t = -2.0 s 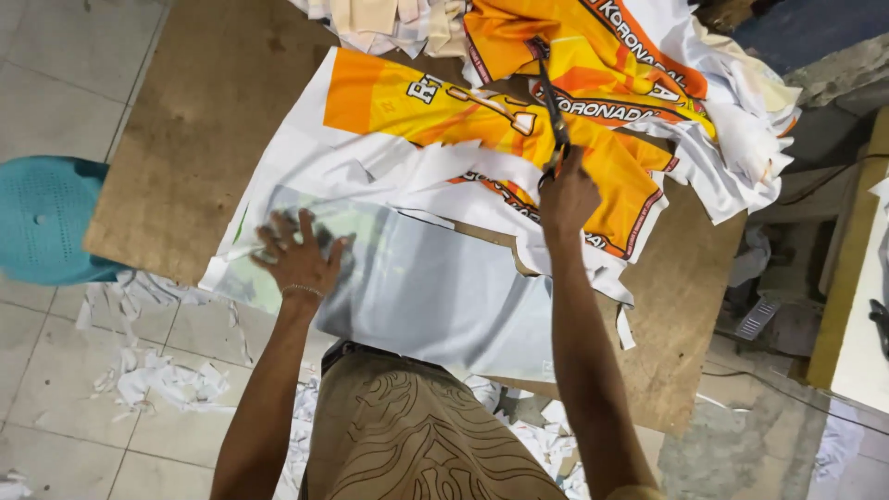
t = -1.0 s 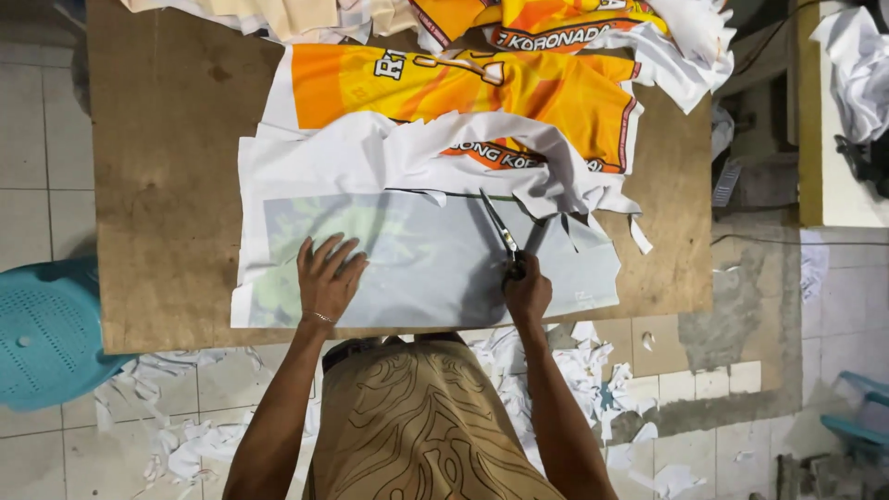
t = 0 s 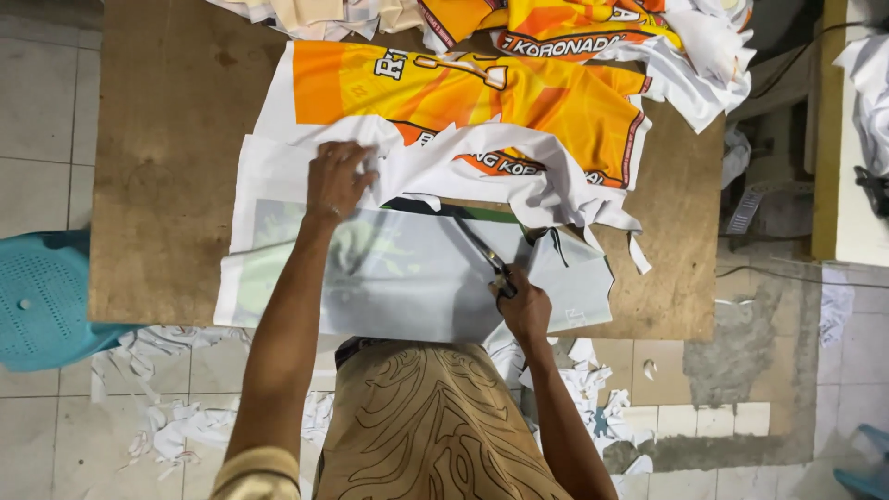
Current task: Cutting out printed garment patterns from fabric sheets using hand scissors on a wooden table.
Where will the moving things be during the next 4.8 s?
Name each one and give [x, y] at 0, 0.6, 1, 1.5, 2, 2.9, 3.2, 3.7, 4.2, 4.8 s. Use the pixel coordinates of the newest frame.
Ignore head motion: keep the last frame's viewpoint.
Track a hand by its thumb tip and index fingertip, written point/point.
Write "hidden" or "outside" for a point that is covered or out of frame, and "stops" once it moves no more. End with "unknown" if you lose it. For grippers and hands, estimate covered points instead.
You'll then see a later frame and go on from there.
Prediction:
black-handled tailor scissors: [492, 258] [472, 227] [482, 203] [476, 205] [476, 240] [601, 299] [610, 296] hidden hidden [687, 283]
orange number 19 jersey fabric panel: [465, 100] [465, 100] [465, 100] [465, 100] [461, 101] [467, 122] [469, 127] hidden hidden [427, 1]
green and black printed fabric panel: [417, 271] [417, 265] [409, 268] [404, 267] [409, 267] [415, 274] [420, 274] [514, 172] outside [502, 233]
left hand: [364, 173]/[364, 151] [387, 187]/[381, 170] [421, 256]/[420, 233] [425, 251]/[420, 230] [395, 166]/[398, 163] [267, 267]/[225, 259] [251, 293]/[240, 296] unknown
right hand: [493, 288]/[506, 269] [475, 256]/[482, 232] [497, 223]/[496, 198] [492, 231]/[492, 205] [486, 272]/[491, 248] [568, 310]/[596, 304] [602, 320]/[610, 313] unknown

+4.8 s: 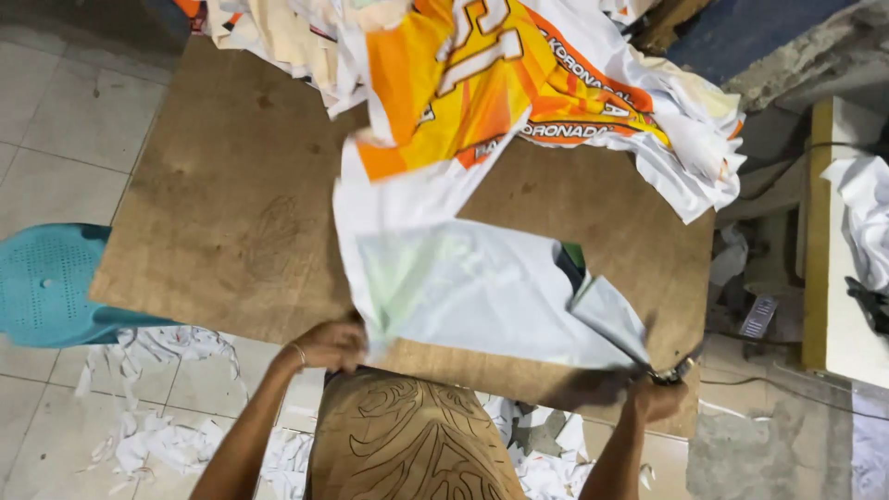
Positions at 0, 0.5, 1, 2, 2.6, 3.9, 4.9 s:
black-handled tailor scissors: [675, 371] [533, 320] [523, 305] [568, 313] [576, 296] [519, 307] [652, 355]
orange number 19 jersey fabric panel: [444, 83] [457, 100] [465, 120] [487, 184] [487, 195] [498, 209] [482, 227]
green and black printed fabric panel: [493, 292] [513, 315] [626, 321] [626, 321] [626, 321] [626, 321] [619, 325]
left hand: [362, 359]/[366, 351] [457, 238]/[450, 234] [380, 234]/[375, 200] [412, 238]/[419, 216] [422, 232]/[407, 201] [414, 291]/[427, 263] [351, 271]/[315, 258]
right hand: [649, 370]/[671, 379] [525, 358]/[527, 362] [513, 328]/[527, 326] [561, 342]/[577, 333] [552, 312]/[575, 315] [497, 327]/[532, 321] [623, 356]/[658, 359]

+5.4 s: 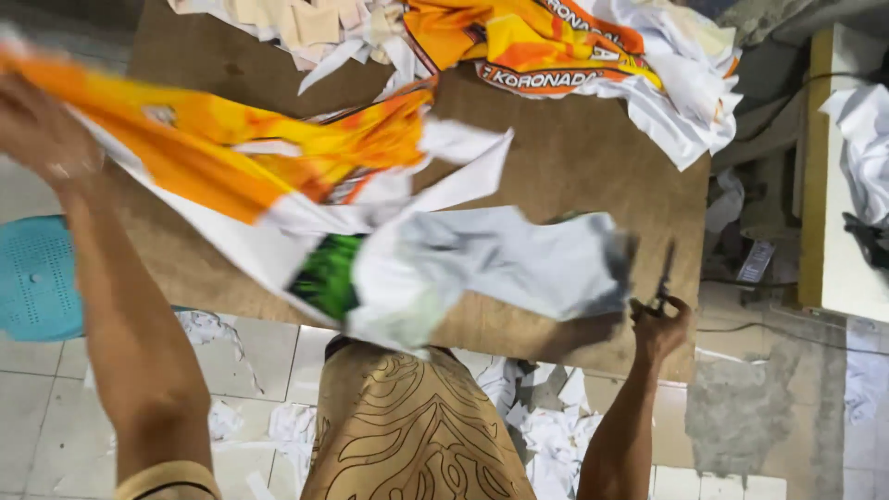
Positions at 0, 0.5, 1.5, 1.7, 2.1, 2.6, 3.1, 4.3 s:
black-handled tailor scissors: [663, 289] [560, 169] [690, 133] [716, 126] [543, 260] [488, 307] [389, 275] [394, 124]
orange number 19 jersey fabric panel: [236, 153] [171, 113] [664, 170] [616, 183] [615, 197] [615, 197] [541, 220] [566, 214]
green and black printed fabric panel: [465, 271] [367, 266] [296, 124] [360, 97] [341, 141] [346, 188] [299, 225] [278, 232]
left hand: [37, 82]/outside [422, 71]/[441, 50] unknown
right hand: [635, 298]/[665, 297] [529, 180]/[550, 173] [871, 106]/[886, 83] [699, 114]/[722, 109] [525, 281]/[548, 275] [468, 336]/[487, 312] [384, 267]/[384, 300] [381, 129]/[386, 155]

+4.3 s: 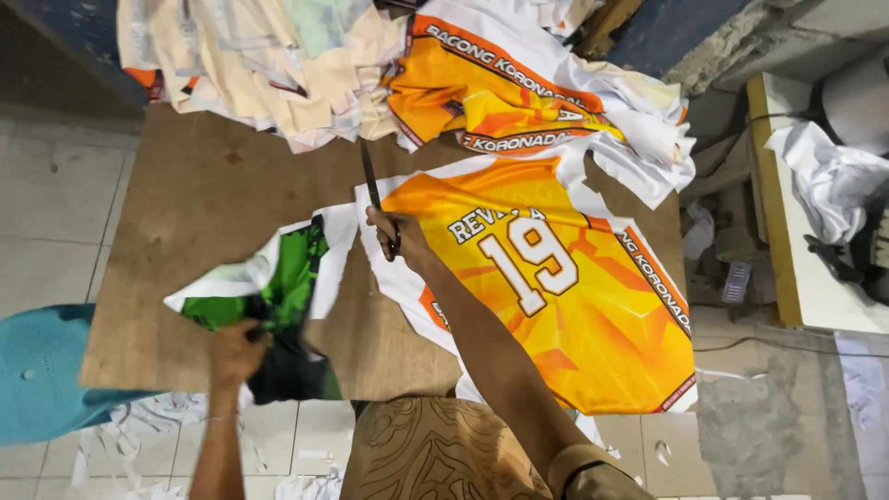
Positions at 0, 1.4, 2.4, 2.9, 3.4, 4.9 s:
black-handled tailor scissors: [378, 208] [626, 317] [650, 300] stops
orange number 19 jersey fabric panel: [542, 271] [433, 293] [471, 297] [438, 313] [432, 297] [464, 348]
green and black printed fabric panel: [271, 306] [276, 111] stops
left hand: [271, 332]/[265, 324] [415, 368]/[403, 308] [401, 333]/[358, 320] [350, 259]/[341, 234] [374, 224]/[342, 181] [236, 415]/[219, 401]
right hand: [367, 212]/[372, 232] [612, 337]/[631, 329] [538, 313]/[543, 280] [524, 272]/[529, 246] [571, 284]/[583, 281] [702, 425]/[712, 426]

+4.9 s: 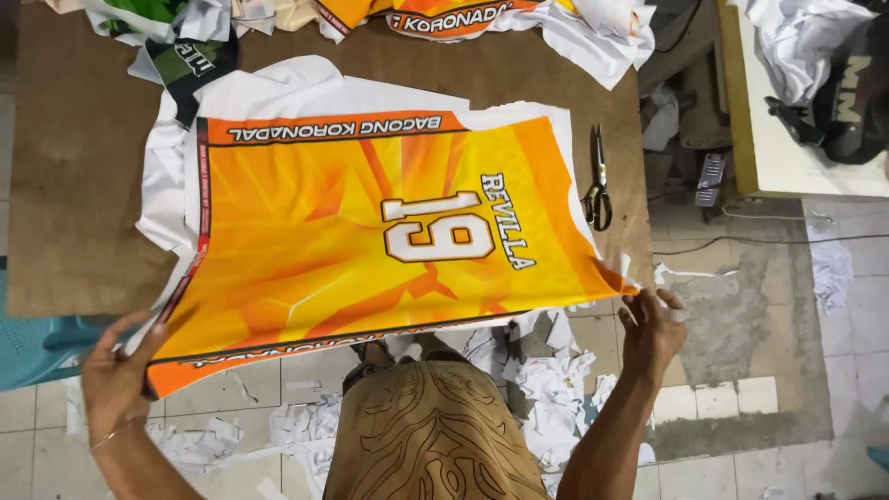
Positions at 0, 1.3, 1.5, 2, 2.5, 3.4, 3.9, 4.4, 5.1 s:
orange number 19 jersey fabric panel: [389, 229] [396, 158] [382, 50] [403, 98] [382, 147] [376, 193] [367, 224] [373, 232] [330, 218]
left hand: [164, 323]/[145, 313] [179, 118]/[172, 130] outside [208, 147]/[216, 131] [173, 155]/[146, 145] [183, 152]/[118, 141] [252, 265]/[226, 229] [295, 184]/[282, 150] [273, 143]/[250, 118]
right hand: [645, 290]/[655, 290] [609, 153]/[613, 163] [693, 36]/[725, 22] [606, 156]/[624, 156] [559, 231]/[582, 234] [555, 262]/[578, 262] [563, 288]/[575, 274] [563, 278]/[581, 254] [516, 168]/[522, 159]

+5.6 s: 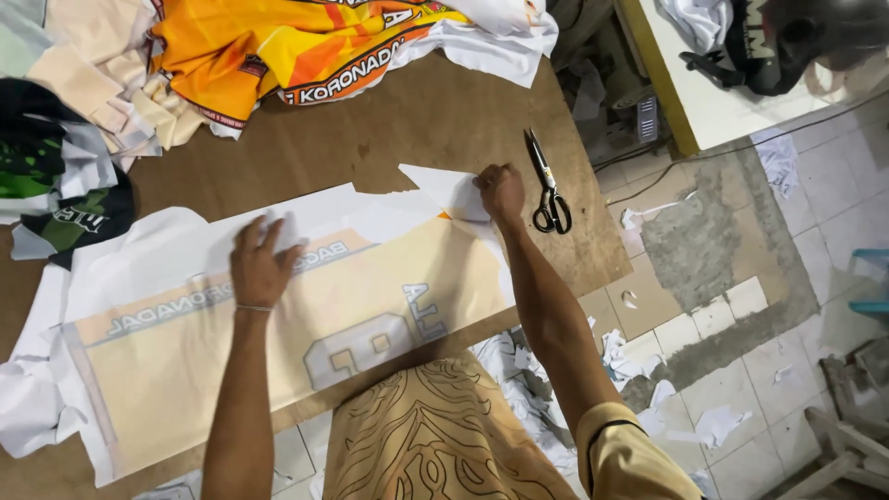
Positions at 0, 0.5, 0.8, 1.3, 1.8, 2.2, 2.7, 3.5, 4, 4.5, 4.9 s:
orange number 19 jersey fabric panel: [285, 319] [293, 315] [287, 315] [266, 313] [296, 311] [309, 303] [297, 311] [297, 311] [342, 291] [333, 288] [329, 292]
left hand: [299, 249]/[279, 220] [317, 239]/[309, 228] [314, 235]/[304, 222] [435, 203]/[450, 191] [435, 198]/[439, 180] [441, 183]/[435, 179] [446, 227]/[442, 210] [377, 296]/[358, 274] [122, 343]/[99, 337] [125, 318]/[116, 320] [134, 340]/[127, 344]
right hand: [473, 178]/[481, 173] [469, 169]/[468, 163] [473, 184]/[483, 168] [500, 279]/[510, 283] [493, 298]/[487, 292] [503, 294]/[512, 276] [490, 281]/[493, 262] [448, 270]/[451, 235] [468, 259]/[471, 221] [467, 257]/[474, 224] [421, 268]/[418, 242]

